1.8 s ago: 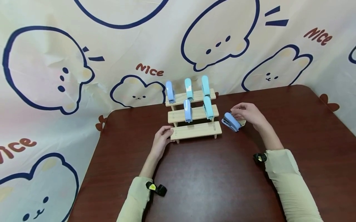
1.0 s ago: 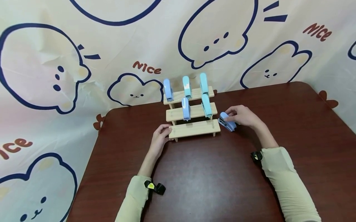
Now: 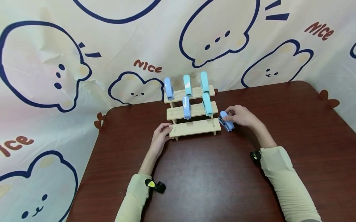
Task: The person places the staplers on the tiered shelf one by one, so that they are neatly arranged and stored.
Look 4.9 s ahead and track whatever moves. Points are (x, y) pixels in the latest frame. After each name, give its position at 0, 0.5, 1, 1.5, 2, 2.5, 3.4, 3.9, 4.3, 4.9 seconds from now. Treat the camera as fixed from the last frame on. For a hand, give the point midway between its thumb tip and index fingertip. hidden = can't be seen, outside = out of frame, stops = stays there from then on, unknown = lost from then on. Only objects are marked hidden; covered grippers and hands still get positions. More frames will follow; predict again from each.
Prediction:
periwinkle blue stapler: (226, 121) (226, 121) (227, 121) (228, 118) (229, 108) (229, 102) (220, 94) (208, 94) (200, 95) (184, 100)
right hand: (220, 116) (220, 116) (221, 117) (225, 114) (228, 104) (229, 98) (221, 87) (209, 88) (202, 89) (183, 93)

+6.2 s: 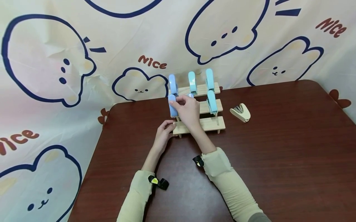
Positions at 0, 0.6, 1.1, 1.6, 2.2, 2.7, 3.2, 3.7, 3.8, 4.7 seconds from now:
right hand: (168, 101) (167, 105) (168, 106) (169, 106) (171, 102) (171, 102) (176, 96) (212, 86) (219, 86) (241, 102)

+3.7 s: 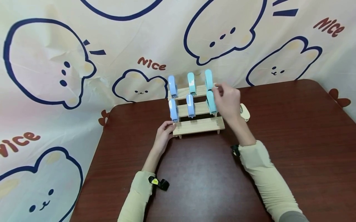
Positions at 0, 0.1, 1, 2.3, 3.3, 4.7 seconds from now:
right hand: (211, 87) (218, 87) (241, 103) (238, 114) (237, 111) (234, 110)

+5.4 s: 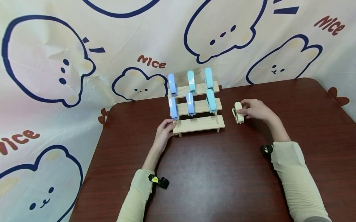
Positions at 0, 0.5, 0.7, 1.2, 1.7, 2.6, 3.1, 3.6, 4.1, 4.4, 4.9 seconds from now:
cream stapler: (238, 113) (238, 113) (237, 113) (238, 114) (237, 112) (231, 113) (226, 117) (224, 117) stops
right hand: (234, 108) (235, 111) (234, 112) (235, 113) (234, 111) (229, 112) (223, 115) (222, 116) stops

